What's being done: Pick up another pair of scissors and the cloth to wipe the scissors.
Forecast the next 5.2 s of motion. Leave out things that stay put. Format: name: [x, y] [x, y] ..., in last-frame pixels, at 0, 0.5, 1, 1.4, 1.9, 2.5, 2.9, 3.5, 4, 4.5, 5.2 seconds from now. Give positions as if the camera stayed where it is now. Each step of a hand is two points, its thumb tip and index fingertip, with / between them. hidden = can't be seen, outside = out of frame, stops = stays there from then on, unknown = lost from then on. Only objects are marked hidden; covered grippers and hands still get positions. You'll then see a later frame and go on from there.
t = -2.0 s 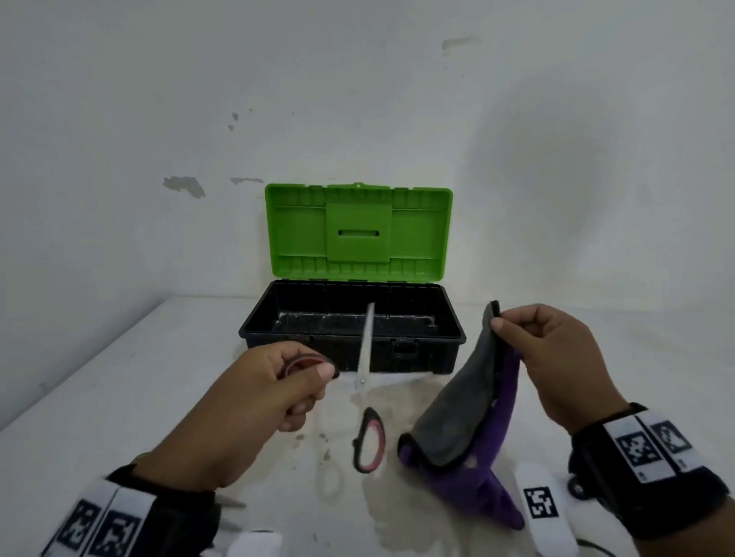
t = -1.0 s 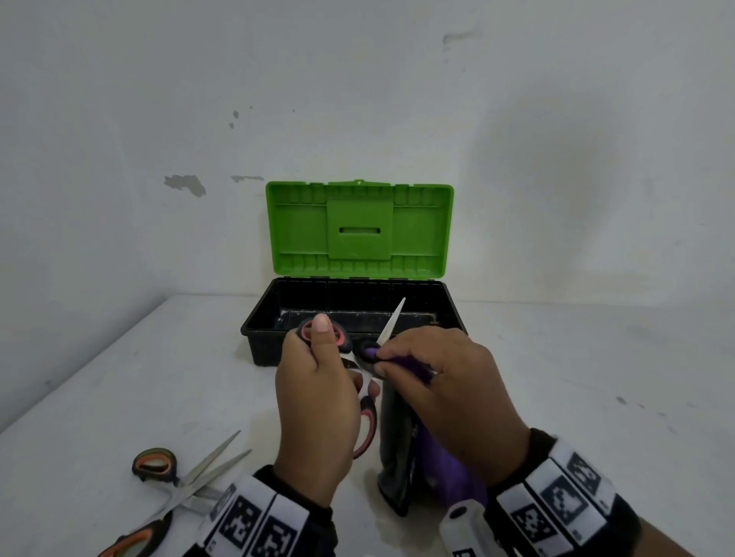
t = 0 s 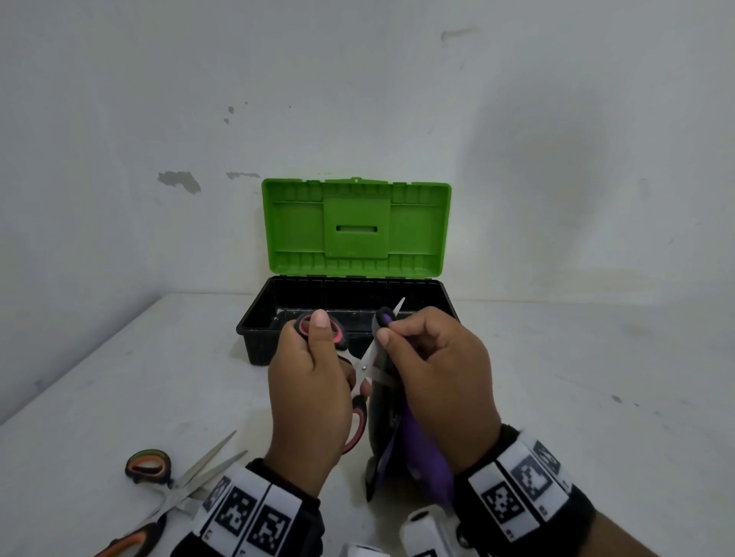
pink and black handled scissors: [363, 368] [357, 372] [359, 373] [359, 375] [358, 373] [364, 362] [364, 357] [370, 354] [371, 352] [371, 351] [352, 363]
purple and grey cloth: [402, 431] [403, 432] [413, 424] [416, 423] [413, 425] [403, 423] [403, 422] [411, 418] [410, 419] [416, 416] [413, 448]
left hand: [318, 311]/[338, 337] [308, 315]/[329, 341] [315, 314]/[335, 343] [319, 314]/[335, 346] [326, 319]/[337, 341] [355, 326]/[346, 343] [356, 323]/[345, 339] [361, 322]/[347, 338] [362, 325]/[348, 339] [367, 330]/[349, 344] [312, 299]/[329, 333]
right hand: [383, 333]/[388, 344] [378, 339]/[382, 344] [395, 323]/[401, 331] [402, 320]/[407, 329] [398, 322]/[402, 332] [378, 332]/[381, 336] [390, 326]/[393, 334] [411, 313]/[413, 323] [402, 317]/[405, 328] [417, 303]/[418, 313] [374, 356]/[378, 356]

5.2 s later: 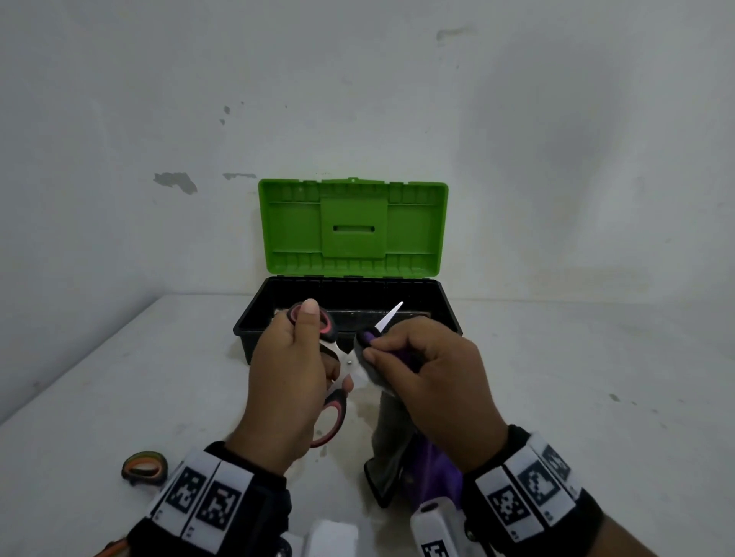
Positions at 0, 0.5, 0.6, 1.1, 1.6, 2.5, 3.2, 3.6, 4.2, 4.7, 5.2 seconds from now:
pink and black handled scissors: [348, 363] [351, 363] [345, 365] [336, 365] [345, 346] [348, 337] [359, 351] [355, 354] [362, 350] [362, 347] [358, 353]
purple and grey cloth: [409, 448] [416, 435] [410, 442] [425, 416] [421, 454] [412, 454] [422, 442] [404, 448] [404, 444] [400, 440] [408, 439]
left hand: [307, 299]/[325, 333] [312, 299]/[330, 335] [309, 298]/[325, 336] [296, 307]/[317, 333] [346, 328]/[346, 327] [360, 339]/[335, 344] [393, 371]/[341, 368] [392, 379]/[347, 370] [395, 382]/[343, 378] [394, 378]/[345, 374] [395, 383]/[340, 380]
right hand: [370, 356]/[373, 355] [392, 328]/[394, 332] [378, 341]/[380, 346] [433, 307]/[433, 310] [391, 361]/[382, 365] [399, 348]/[379, 365] [397, 346]/[391, 325] [368, 353]/[376, 342] [382, 334]/[390, 345] [382, 330]/[395, 343] [393, 320]/[407, 337]

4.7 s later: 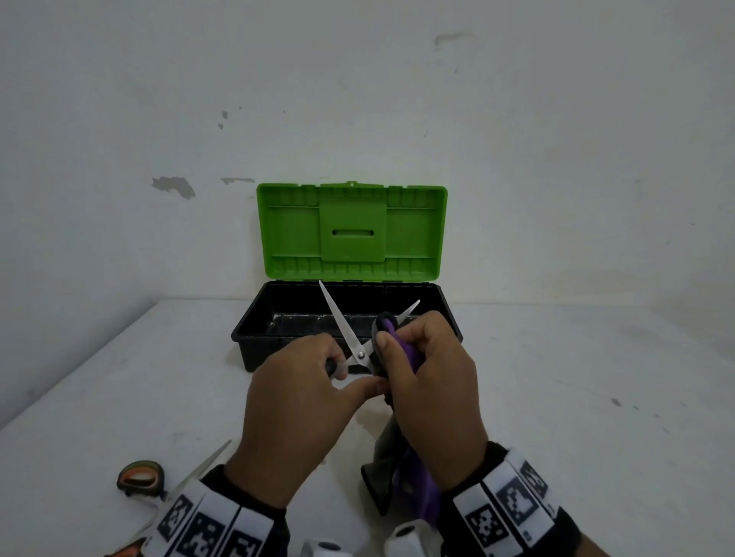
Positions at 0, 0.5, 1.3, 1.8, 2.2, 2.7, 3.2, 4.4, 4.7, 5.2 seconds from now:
pink and black handled scissors: [361, 355] [357, 361] [356, 362] [360, 364] [355, 368] [357, 357] [357, 355] [344, 363] [340, 355] [364, 366]
purple and grey cloth: [400, 450] [408, 449] [413, 441] [421, 438] [430, 420] [397, 452] [398, 437] [409, 427] [436, 422] [424, 451]
left hand: [394, 386]/[344, 383] [394, 392]/[339, 389] [391, 398]/[333, 393] [399, 398]/[336, 391] [389, 397]/[332, 398] [382, 386]/[337, 385] [373, 390]/[333, 381] [362, 380]/[318, 392] [376, 384]/[315, 385] [402, 397]/[338, 397]
right hand: [382, 337]/[394, 350] [392, 327]/[407, 344] [401, 322]/[414, 340] [414, 311]/[424, 334] [433, 298]/[441, 319] [373, 342]/[387, 357] [389, 325]/[400, 347] [403, 312]/[410, 335] [426, 308]/[439, 322] [382, 350]/[407, 361]

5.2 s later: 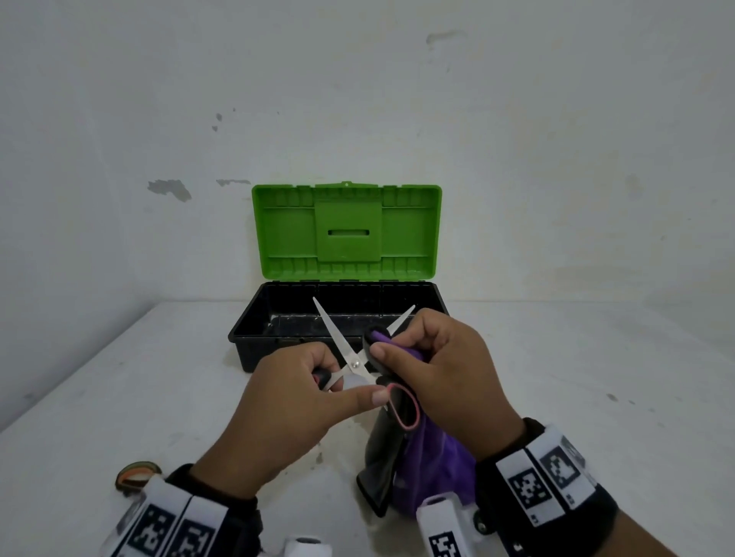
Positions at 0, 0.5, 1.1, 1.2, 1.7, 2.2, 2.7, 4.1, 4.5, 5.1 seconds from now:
pink and black handled scissors: [355, 364] [353, 368] [354, 360] [350, 365] [332, 353] [349, 329] [328, 335] [334, 363] [337, 365] [339, 369]
purple and grey cloth: [416, 448] [429, 433] [427, 423] [423, 425] [421, 438] [398, 457] [390, 470] [398, 456] [397, 451] [395, 447]
left hand: [393, 395]/[330, 396] [391, 404]/[321, 403] [392, 397]/[325, 395] [389, 402]/[323, 400] [362, 371]/[315, 385] [317, 327]/[323, 330] [288, 313]/[327, 329] [318, 322]/[323, 367] [317, 323]/[324, 366] [323, 326]/[327, 369]
right hand: [374, 348]/[398, 359] [401, 319]/[422, 339] [404, 308]/[420, 329] [403, 310]/[418, 331] [398, 339]/[418, 353] [372, 365]/[394, 379] [357, 414]/[379, 417] [346, 355]/[367, 371] [353, 345]/[371, 363] [360, 346]/[379, 365]

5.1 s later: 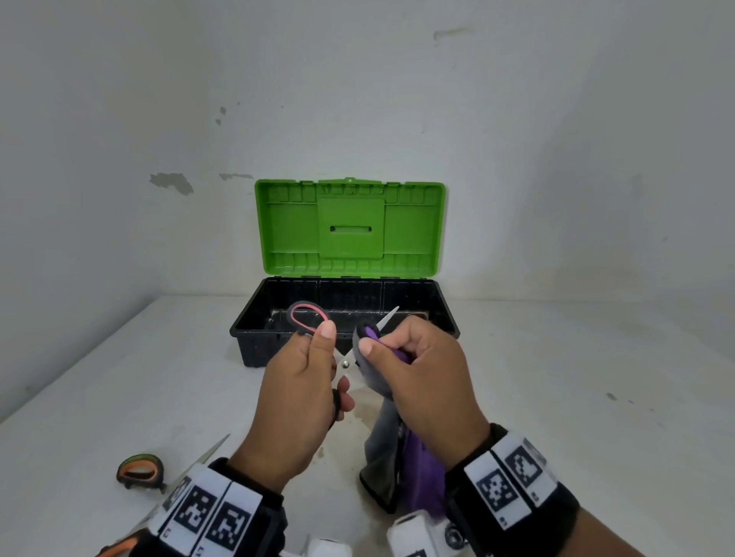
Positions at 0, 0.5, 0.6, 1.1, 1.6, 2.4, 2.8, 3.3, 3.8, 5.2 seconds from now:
pink and black handled scissors: [345, 364] [349, 364] [347, 363] [346, 369] [348, 371] [359, 350] [356, 354] [355, 358] [335, 364] [352, 366]
purple and grey cloth: [400, 442] [403, 426] [399, 433] [407, 425] [426, 409] [395, 443] [400, 435] [404, 436] [437, 416] [412, 428]
left hand: [329, 320]/[332, 364] [334, 320]/[336, 365] [330, 320]/[336, 362] [333, 324]/[332, 369] [334, 327]/[334, 374] [356, 342]/[356, 348] [356, 350]/[354, 351] [353, 350]/[351, 354] [318, 322]/[322, 371] [334, 324]/[339, 367]
right hand: [365, 341]/[384, 360] [387, 319]/[402, 341] [377, 329]/[393, 351] [388, 321]/[401, 343] [422, 294]/[425, 315] [360, 345]/[382, 368] [383, 326]/[393, 350] [385, 329]/[396, 354] [431, 307]/[439, 323] [391, 329]/[408, 344]

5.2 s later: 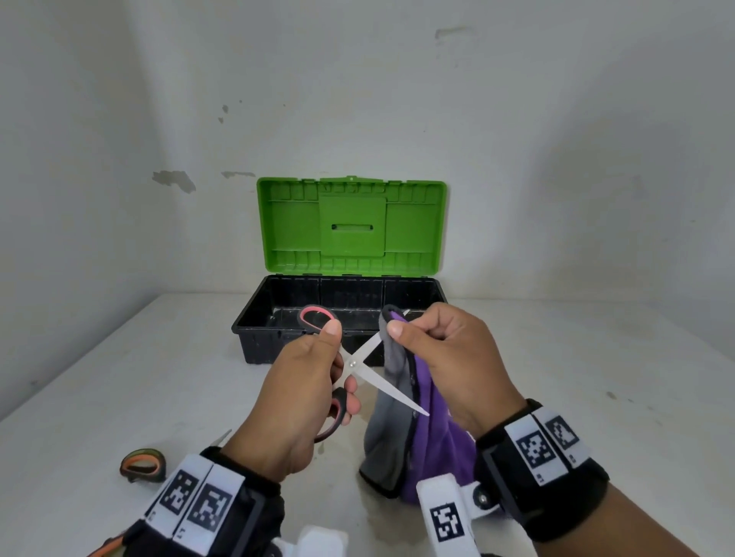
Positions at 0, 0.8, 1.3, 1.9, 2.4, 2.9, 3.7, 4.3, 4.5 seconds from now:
pink and black handled scissors: [353, 363] [347, 367] [344, 403] [352, 409] [363, 379] [348, 403] [356, 375] [353, 373] [360, 375]
purple and grey cloth: [411, 425] [407, 425] [439, 428] [419, 460] [414, 461] [423, 456] [412, 443] [398, 439] [405, 443]
left hand: [335, 321]/[339, 364] [332, 324]/[336, 366] [338, 357]/[332, 404] [355, 356]/[342, 398] [374, 359]/[358, 401] [353, 357]/[335, 401] [339, 330]/[349, 373] [335, 332]/[344, 377] [338, 333]/[347, 371]
right hand: [391, 327]/[408, 342] [387, 331]/[405, 348] [446, 318]/[458, 333] [393, 405]/[405, 406] [377, 410]/[390, 425] [408, 394]/[423, 413] [397, 359]/[379, 395] [367, 375]/[370, 394] [377, 378]/[387, 402]

